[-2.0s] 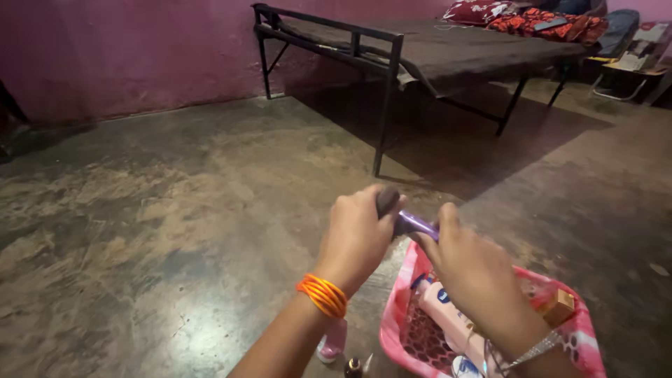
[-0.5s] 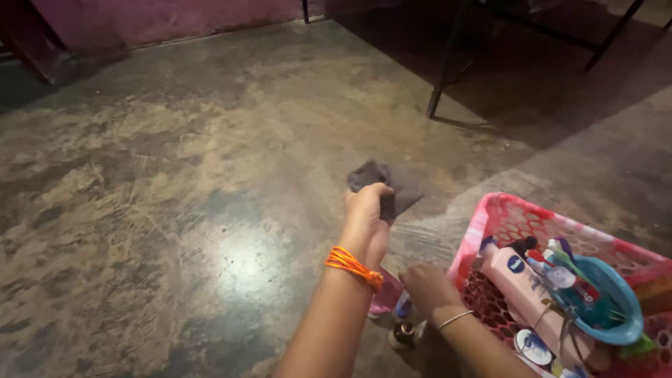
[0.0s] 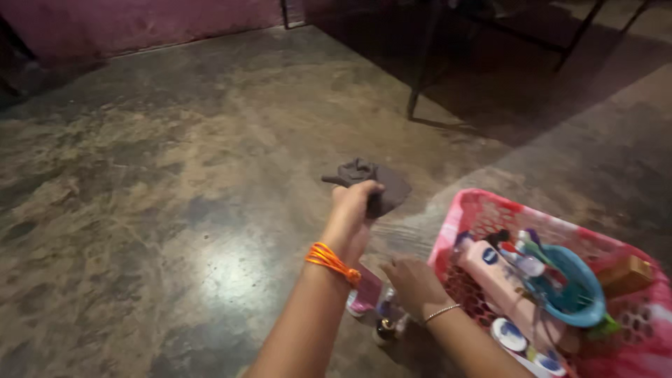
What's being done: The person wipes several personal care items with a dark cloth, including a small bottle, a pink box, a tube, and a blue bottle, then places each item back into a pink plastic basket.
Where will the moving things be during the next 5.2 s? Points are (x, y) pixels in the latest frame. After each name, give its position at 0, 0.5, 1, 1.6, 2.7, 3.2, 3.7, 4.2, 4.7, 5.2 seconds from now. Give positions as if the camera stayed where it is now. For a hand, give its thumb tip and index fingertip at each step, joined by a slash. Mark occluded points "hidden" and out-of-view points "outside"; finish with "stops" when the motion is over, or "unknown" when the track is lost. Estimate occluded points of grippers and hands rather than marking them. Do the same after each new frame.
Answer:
dark cloth: (372, 185) (408, 186) (418, 185) (410, 188) (408, 185) (421, 186) (581, 86) outside outside (631, 173)
small round white cream jar: (509, 335) (509, 335) hidden hidden (457, 307) (459, 274) (611, 90) outside outside outside
left hand: (377, 182)/(377, 180) (385, 166)/(412, 167) (389, 169)/(426, 166) (383, 174)/(417, 169) (381, 170)/(412, 163) (408, 182)/(415, 172) (563, 123)/(562, 75) outside outside (588, 197)/(668, 88)
right hand: (391, 298)/(383, 267) (486, 295)/(481, 284) (484, 328)/(477, 323) (483, 316)/(487, 320) (463, 320)/(465, 301) (454, 288)/(456, 265) (587, 106)/(577, 69) outside/(635, 38) outside (607, 156)/(558, 121)

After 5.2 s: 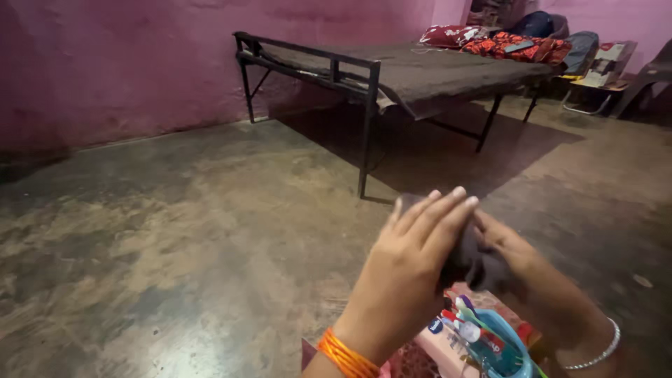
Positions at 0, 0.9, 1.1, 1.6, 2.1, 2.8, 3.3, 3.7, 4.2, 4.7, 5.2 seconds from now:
dark cloth: (469, 252) (419, 204) (385, 195) (374, 206) (353, 207) (374, 200) (447, 214) (419, 202) (451, 226) (438, 212) (395, 235)
small round white cream jar: (496, 157) (459, 213) (437, 194) (426, 206) (394, 219) (413, 208) (440, 220) (455, 227) (464, 229) (475, 231) (425, 238)
left hand: (455, 270)/(469, 198) (434, 208)/(437, 202) (402, 177)/(407, 176) (402, 194)/(410, 194) (365, 200)/(390, 206) (395, 197)/(422, 208) (465, 225)/(438, 144) (417, 217)/(397, 144) (456, 240)/(418, 165) (430, 231)/(429, 209) (401, 223)/(423, 230)
right hand: (473, 235)/(445, 208) (461, 221)/(456, 186) (446, 219)/(451, 189) (431, 225)/(434, 190) (394, 249)/(403, 195) (423, 222)/(419, 182) (495, 207)/(455, 191) (488, 204)/(451, 212) (450, 239)/(446, 219) (484, 223)/(481, 212) (444, 196)/(436, 238)

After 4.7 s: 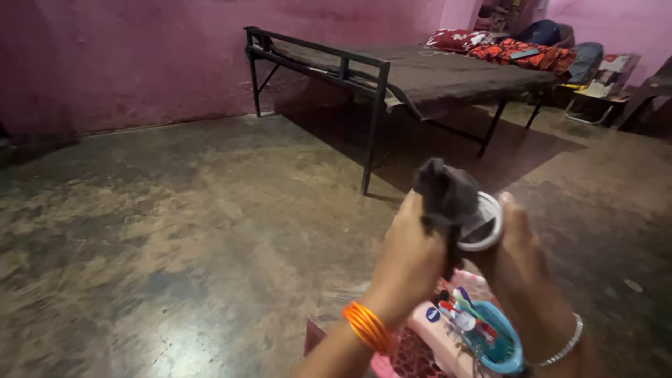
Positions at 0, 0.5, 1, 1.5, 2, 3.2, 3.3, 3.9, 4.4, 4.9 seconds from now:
dark cloth: (446, 202) (404, 223) (369, 209) (425, 222) (454, 230) (393, 225) (383, 232) (401, 248) (408, 250) (425, 250)
small round white cream jar: (479, 222) (437, 227) (413, 224) (434, 234) (457, 247) (394, 264) (377, 274) outside stops
left hand: (438, 219)/(437, 200) (410, 212)/(430, 220) (367, 201)/(368, 193) (399, 249)/(417, 215) (429, 247)/(446, 217) (378, 229)/(388, 212) (369, 234)/(377, 222) (383, 248)/(395, 235) (395, 248)/(404, 240) (411, 247)/(418, 239)
right hand: (488, 213)/(484, 205) (452, 187)/(443, 227) (439, 205)/(412, 214) (458, 205)/(432, 208) (472, 213)/(439, 205) (403, 225)/(378, 222) (385, 235)/(361, 235) outside outside outside

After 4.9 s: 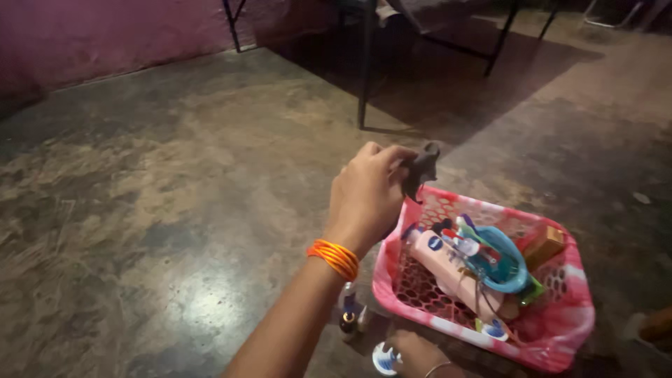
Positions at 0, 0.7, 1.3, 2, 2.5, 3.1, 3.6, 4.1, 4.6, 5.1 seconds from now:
dark cloth: (420, 170) (428, 176) (422, 176) (398, 181) (397, 167) (446, 129) (416, 124) (374, 127) (385, 114) (413, 60)
small round white cream jar: (385, 358) (386, 342) (386, 342) (386, 342) (386, 342) hidden hidden hidden hidden hidden
teal and red Closeup toothpaste tube: (484, 257) (484, 257) (484, 257) (465, 240) (500, 215) (520, 94) (478, 79) (451, 55) (476, 24) outside
left hand: (405, 168)/(413, 158) (414, 173)/(420, 161) (405, 175)/(413, 167) (388, 175)/(391, 162) (385, 160)/(390, 143) (454, 159)/(442, 127) (405, 134)/(405, 120) (371, 129)/(367, 115) (386, 114)/(379, 102) (406, 76)/(400, 52)
right hand: (397, 367)/(389, 352) (402, 347)/(398, 345) (484, 251)/(481, 241) (475, 252)/(471, 239) (498, 220)/(506, 204) (484, 102)/(453, 99) (487, 107)/(454, 97) (490, 116)/(462, 101) (480, 119)/(469, 104) (487, 57)/(466, 38)

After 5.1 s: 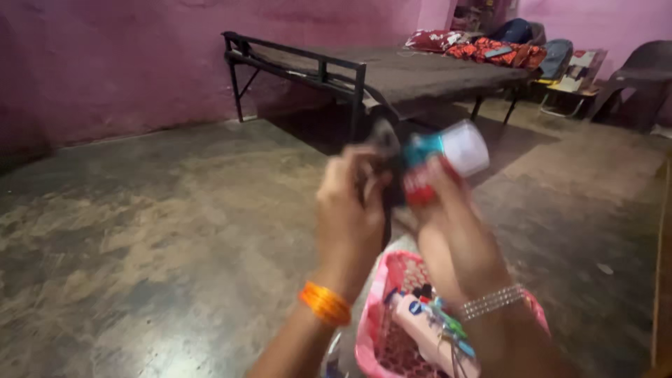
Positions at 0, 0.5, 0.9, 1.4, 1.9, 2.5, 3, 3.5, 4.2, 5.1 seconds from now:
dark cloth: (385, 163) (464, 49) (457, 181) (404, 187) (450, 208) (432, 178) (404, 182) (414, 190) (423, 200) (456, 192)
teal and red Closeup toothpaste tube: (430, 166) (498, 52) (481, 184) (413, 179) (473, 180) (507, 161) (471, 163) (407, 170) (512, 173) (444, 222)
left hand: (381, 173)/(376, 157) (443, 70)/(437, 20) (444, 195)/(451, 169) (400, 199)/(400, 184) (432, 222)/(447, 207) (419, 190)/(429, 177) (389, 189)/(405, 179) (405, 201)/(414, 189) (410, 211)/(424, 204) (457, 204)/(464, 185)
right hand: (437, 166)/(424, 149) (511, 65)/(453, 60) (517, 158)/(455, 155) (447, 180)/(392, 184) (506, 174)/(458, 165) (570, 129)/(508, 113) (524, 130)/(462, 119) (434, 162)/(394, 158) (548, 164)/(517, 151) (461, 161)/(411, 134)

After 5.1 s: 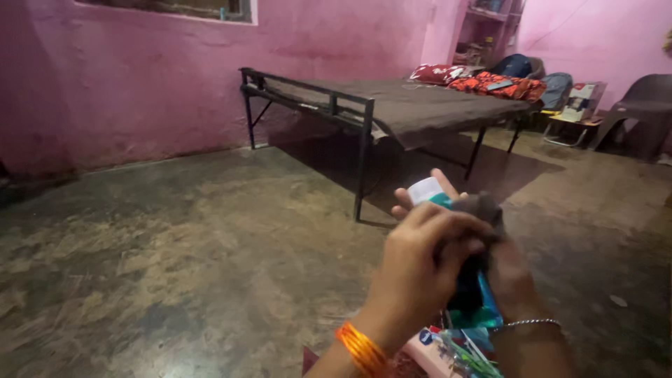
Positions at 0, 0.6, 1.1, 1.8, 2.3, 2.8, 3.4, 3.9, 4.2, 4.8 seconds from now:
dark cloth: (475, 231) (509, 263) (494, 263) (488, 297) (413, 221) (362, 179) (380, 201) (392, 216) (387, 221) (375, 264)
teal and red Closeup toothpaste tube: (462, 257) (505, 233) (490, 238) (494, 240) (417, 261) (418, 246) (441, 247) (418, 233) (414, 235) (396, 245)
left hand: (476, 242)/(482, 225) (480, 269)/(500, 260) (475, 258)/(494, 245) (454, 310)/(489, 293) (405, 222)/(410, 208) (364, 195)/(366, 177) (426, 243)/(437, 232) (397, 223)/(384, 193) (395, 224)/(387, 205) (356, 201)/(368, 208)
right hand: (477, 201)/(428, 173) (542, 197)/(513, 169) (516, 202)/(468, 180) (517, 204)/(471, 197) (436, 215)/(392, 226) (407, 250)/(394, 217) (440, 244)/(431, 225) (423, 242)/(419, 220) (419, 245)/(418, 226) (401, 261)/(400, 219)

